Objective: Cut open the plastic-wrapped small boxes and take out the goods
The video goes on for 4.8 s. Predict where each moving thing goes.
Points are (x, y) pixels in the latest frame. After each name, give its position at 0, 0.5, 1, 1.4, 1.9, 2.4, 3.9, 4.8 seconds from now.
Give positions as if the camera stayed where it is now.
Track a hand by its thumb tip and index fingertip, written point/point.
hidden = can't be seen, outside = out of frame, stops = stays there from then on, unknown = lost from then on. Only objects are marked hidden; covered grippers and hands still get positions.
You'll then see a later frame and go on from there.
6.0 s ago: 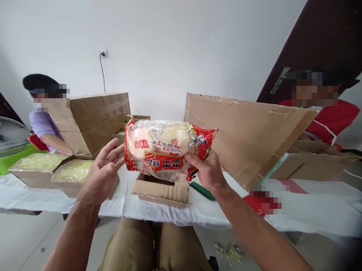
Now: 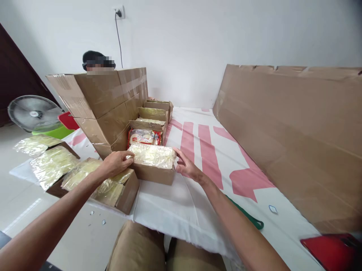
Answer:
small cardboard box with yellow tape: (153, 163) (137, 155) (142, 145) (151, 128) stops
small cardboard box with yellow tape: (106, 187) (106, 187) (106, 187) (106, 187) (106, 187) (106, 187) (170, 186) (168, 186)
green utility knife: (246, 215) (246, 215) (246, 215) (246, 215) (246, 215) (246, 215) (233, 203) (174, 177)
left hand: (131, 160)/(133, 157) (126, 161)/(122, 166) (144, 154)/(135, 156) (153, 139)/(150, 140) (153, 140)/(152, 137) (66, 190)/(66, 185) (142, 176)/(143, 164) (142, 182)/(148, 164)
right hand: (172, 166)/(170, 148) (151, 166)/(158, 140) (157, 153)/(161, 131) (162, 133)/(164, 118) (162, 142)/(162, 133) (133, 182)/(133, 168) (240, 209)/(235, 201) (179, 178)/(184, 180)

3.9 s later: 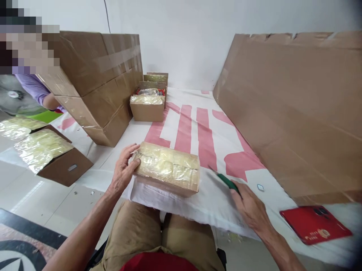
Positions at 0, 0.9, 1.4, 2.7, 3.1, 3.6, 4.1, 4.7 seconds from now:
green utility knife: (227, 182) (177, 160) (239, 182) hidden (238, 195) stops
small green and white carton: hidden hidden hidden (158, 174) (157, 171) (156, 168) (164, 154) (188, 55)
left hand: (138, 159)/(139, 147) (138, 164)/(145, 147) (138, 162)/(135, 150) (136, 180)/(132, 183) (137, 177)/(134, 181) (135, 175)/(133, 176) (134, 150)/(150, 148) (146, 84)/(139, 62)
right hand: (233, 188)/(228, 181) (177, 161)/(181, 162) (239, 187)/(232, 178) (190, 167)/(184, 168) (170, 171)/(167, 174) (166, 170)/(166, 168) (191, 167)/(176, 151) unknown

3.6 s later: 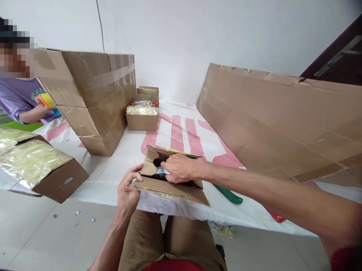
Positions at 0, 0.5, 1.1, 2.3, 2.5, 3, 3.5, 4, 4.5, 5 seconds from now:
small cardboard box with yellow tape: (171, 179) (172, 174) (172, 174) (172, 174) (172, 174) (164, 177) (140, 128) (141, 121) stops
small cardboard box with yellow tape: (42, 169) (42, 169) (42, 169) (42, 169) (42, 169) (42, 169) (42, 169) (42, 169) (95, 168) (178, 174)
small green and white carton: (161, 172) (184, 156) (215, 97) (142, 130) (142, 130) (142, 130) hidden hidden hidden hidden
left hand: (142, 182)/(140, 182) (162, 154)/(162, 153) (185, 108)/(171, 92) (139, 134)/(136, 130) (137, 136)/(134, 131) (139, 190)/(138, 181) (135, 137)/(129, 136) unknown
right hand: (170, 174)/(169, 173) (201, 165)/(192, 153) (226, 116)/(242, 78) (152, 131)/(148, 130) (159, 131)/(154, 130) (185, 189)/(181, 161) (152, 138)/(153, 131) (153, 131)/(156, 130) (118, 147)/(112, 155) (215, 155)/(197, 160)

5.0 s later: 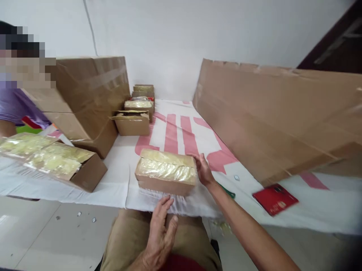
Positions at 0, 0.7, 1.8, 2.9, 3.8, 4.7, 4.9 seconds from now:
small cardboard box with yellow tape: (167, 172) (172, 177) (162, 173) (174, 176) (173, 174) (174, 170) (172, 167)
green utility knife: (226, 191) (216, 178) (163, 167) hidden (220, 186) stops
left hand: (170, 215)/(169, 199) (145, 175)/(138, 164) (146, 179)/(143, 159) (149, 175)/(143, 159) (149, 177)/(145, 180) unknown
right hand: (203, 151)/(188, 157) (219, 181)/(213, 178) (167, 168)/(167, 169) unknown

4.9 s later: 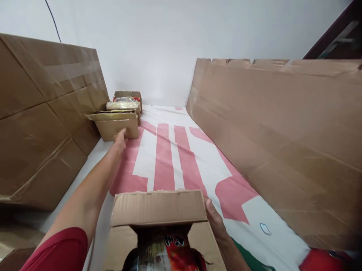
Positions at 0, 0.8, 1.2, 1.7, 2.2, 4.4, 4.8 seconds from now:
small cardboard box with yellow tape: (161, 237) (160, 242) (163, 256) (162, 249) stops
red snack bag with food picture: (169, 252) (169, 252) outside outside hidden (107, 143) (107, 143)
right hand: (204, 196)/(180, 197) (203, 218)/(200, 198) outside unknown

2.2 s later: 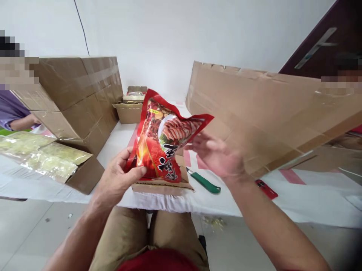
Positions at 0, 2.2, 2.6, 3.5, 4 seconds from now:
red snack bag with food picture: (164, 138) (135, 114) stops
left hand: (151, 166)/(147, 151) (129, 118)/(126, 117) (123, 182)/(124, 167) (138, 145)/(134, 139) (78, 182)/(64, 177)
right hand: (204, 143)/(189, 130) (154, 113)/(154, 111) (191, 180)/(188, 150) (139, 139)/(139, 132) (99, 153)/(95, 159)

